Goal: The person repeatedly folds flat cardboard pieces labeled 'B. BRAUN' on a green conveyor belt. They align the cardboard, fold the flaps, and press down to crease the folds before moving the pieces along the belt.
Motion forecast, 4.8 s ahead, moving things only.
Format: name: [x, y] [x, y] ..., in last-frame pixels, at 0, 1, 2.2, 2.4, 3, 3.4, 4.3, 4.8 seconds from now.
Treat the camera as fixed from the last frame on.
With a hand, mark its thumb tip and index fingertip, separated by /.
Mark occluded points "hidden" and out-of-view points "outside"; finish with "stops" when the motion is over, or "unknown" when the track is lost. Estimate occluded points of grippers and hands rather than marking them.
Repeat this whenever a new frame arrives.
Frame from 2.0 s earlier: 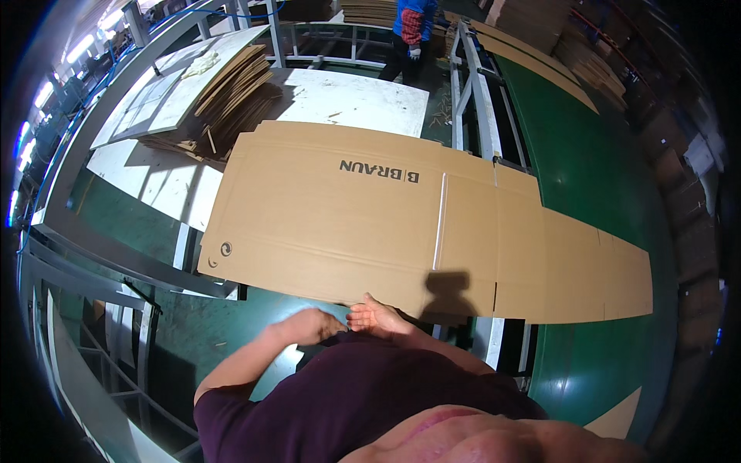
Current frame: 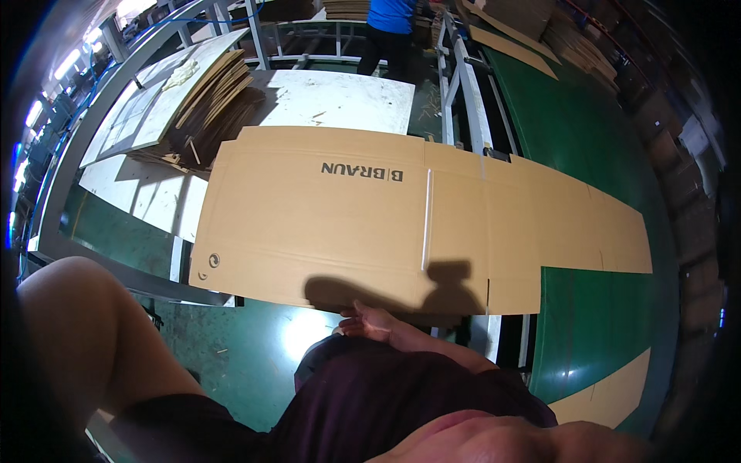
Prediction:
B. Braun cardboard box blank: [347, 226] [347, 226] [361, 232] [359, 231] [358, 233] [353, 232] [356, 227] [354, 220]
B. Braun cardboard box blank: [608, 397] [608, 397] [608, 397] [608, 397] [608, 397] [608, 397] [582, 195] [595, 198]
right hand: [355, 299]/[341, 316] [353, 299]/[339, 314] [415, 302]/[414, 291] [412, 303]/[413, 291] [471, 255]/[480, 244] [477, 238]/[474, 249] [528, 248]/[537, 236] [584, 261]/[588, 251]

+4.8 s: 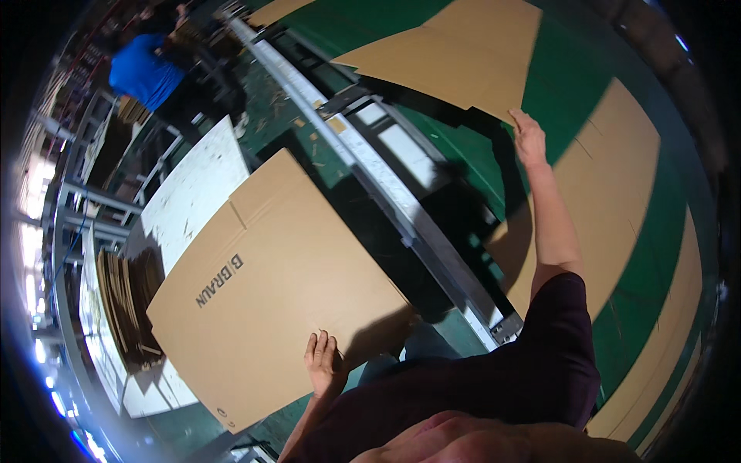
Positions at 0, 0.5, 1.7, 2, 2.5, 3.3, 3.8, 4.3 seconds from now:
B. Braun cardboard box blank: [272, 289] [264, 296] [263, 309] [202, 392] [202, 392] hidden hidden hidden
B. Braun cardboard box blank: [457, 58] [526, 105] [177, 370] [260, 345] [238, 396] [242, 375] [238, 378] [230, 371]
left hand: [342, 355]/[332, 337] [344, 355]/[331, 332] [353, 354]/[335, 332] [362, 350]/[351, 335] [360, 350]/[343, 330] [346, 395]/[339, 384] [350, 370]/[339, 357] [351, 367]/[337, 355]

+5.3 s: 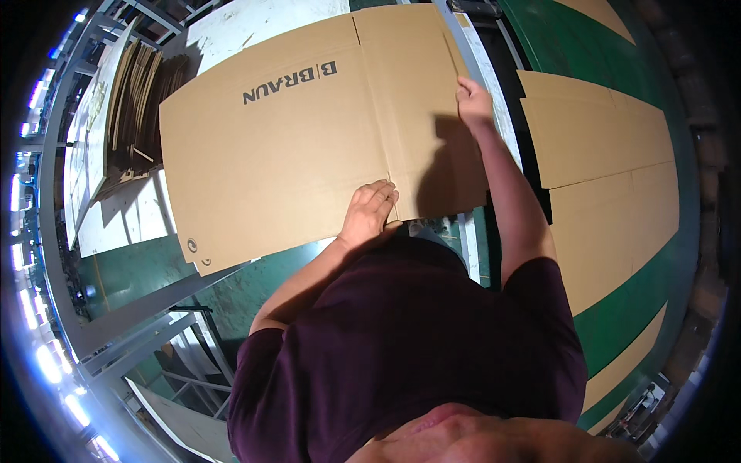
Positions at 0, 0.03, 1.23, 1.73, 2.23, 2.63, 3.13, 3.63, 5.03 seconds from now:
B. Braun cardboard box blank: [324, 139] [323, 140] [318, 141] [325, 139] [348, 132] [329, 129] [335, 124] [332, 122] [168, 199]
B. Braun cardboard box blank: [614, 231] [614, 231] [614, 231] [614, 231] [614, 231] [602, 224] [630, 229] [596, 226] [371, 183]
left hand: [397, 223]/[396, 194] [397, 223]/[396, 194] [400, 221]/[397, 192] [401, 219]/[398, 190] [391, 212]/[389, 185] [374, 213]/[372, 187] [374, 205]/[370, 178] [378, 204]/[376, 178] [387, 222]/[385, 202]
right hand: [460, 85]/[458, 80] [459, 74]/[456, 72] [412, 97]/[423, 71] [420, 128]/[439, 101] [460, 188]/[470, 168] [555, 304]/[568, 293] [585, 306]/[596, 298] [606, 295]/[611, 309] [360, 214]/[360, 195]

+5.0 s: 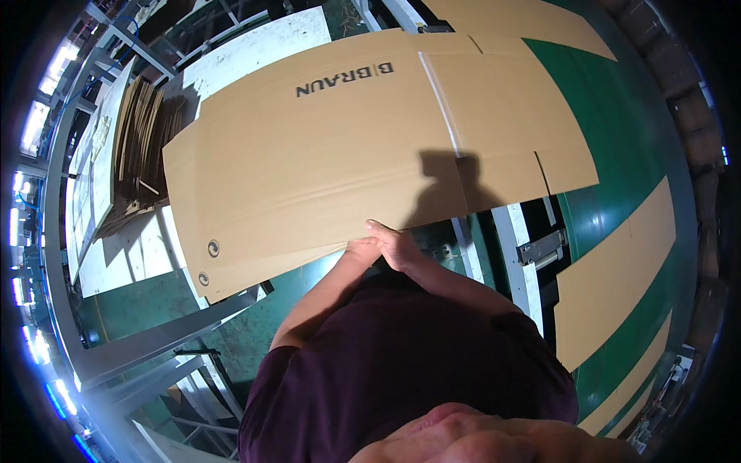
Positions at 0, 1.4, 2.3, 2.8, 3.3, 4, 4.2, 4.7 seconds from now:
B. Braun cardboard box blank: [388, 150] [370, 137] [381, 124] [371, 126] [447, 100] [426, 103] [408, 110] [362, 142]
left hand: [391, 231]/[388, 214] [414, 222]/[408, 211] [411, 220]/[404, 210] [409, 221]/[402, 212] [404, 220]/[391, 195] [404, 222]/[392, 198] [409, 221]/[397, 191] [401, 182]/[388, 132]
right hand: [368, 220]/[365, 204] [419, 206]/[410, 192] [417, 210]/[406, 188] [441, 149]/[458, 117] [409, 219]/[402, 203] [406, 221]/[400, 201] [414, 220]/[401, 195] [438, 168]/[453, 130]

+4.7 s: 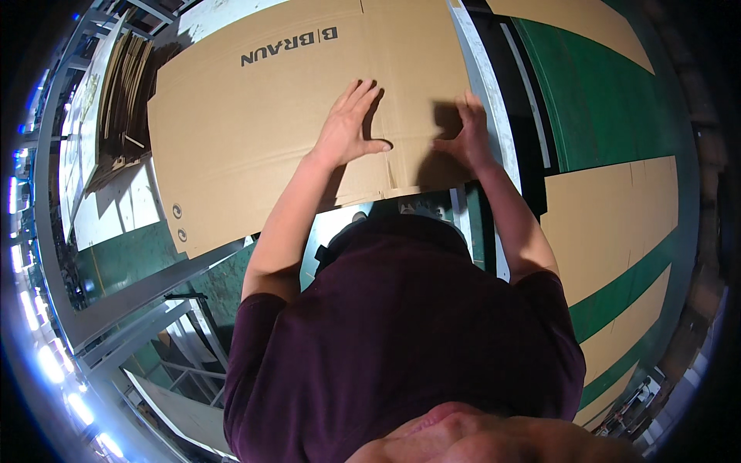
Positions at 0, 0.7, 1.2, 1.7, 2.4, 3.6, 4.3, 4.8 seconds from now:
B. Braun cardboard box blank: [318, 110] [318, 110] [316, 107] [322, 104] [327, 88] [319, 103] [177, 190] hidden
B. Braun cardboard box blank: [614, 226] [614, 226] [614, 226] [614, 226] [622, 213] [629, 185] [396, 105] [326, 111]
left hand: [385, 148]/[376, 90] [387, 145]/[381, 87] [394, 197]/[392, 166] [386, 186]/[387, 168] [364, 175]/[370, 164] [374, 184]/[380, 164] [393, 185]/[391, 169] [389, 221]/[391, 207]
right hand: [431, 136]/[456, 97] [464, 83]/[465, 80] [464, 92]/[464, 87] [496, 121]/[507, 113] [551, 273]/[544, 268] [584, 202]/[583, 199] [498, 188]/[495, 170] [463, 188]/[454, 192]

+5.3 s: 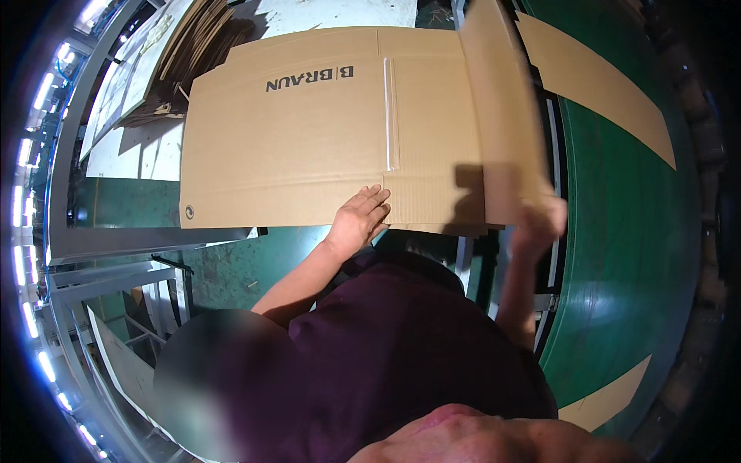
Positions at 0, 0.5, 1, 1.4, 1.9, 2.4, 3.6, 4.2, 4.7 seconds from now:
B. Braun cardboard box blank: [347, 133] [347, 131] [340, 141] [332, 145] [339, 141] [321, 129] [335, 130] [337, 131] [334, 126]
B. Braun cardboard box blank: hidden hidden hidden [602, 365] [602, 365] [602, 365] [602, 365] [607, 227] [616, 156]
left hand: [384, 226]/[388, 208] [314, 179]/[304, 157] [177, 118]/[189, 125] [179, 116]/[177, 138] [202, 114]/[193, 126] [365, 232]/[372, 203] [374, 225]/[378, 207] [337, 235]/[345, 219] [331, 235]/[340, 219]
right hand: [512, 202]/[520, 193] [414, 205]/[417, 172] [463, 112]/[469, 103] [433, 104]/[451, 101] [438, 101]/[455, 97] [437, 101]/[461, 86] [391, 225]/[397, 198] [527, 276]/[536, 264] [690, 199]/[695, 215]

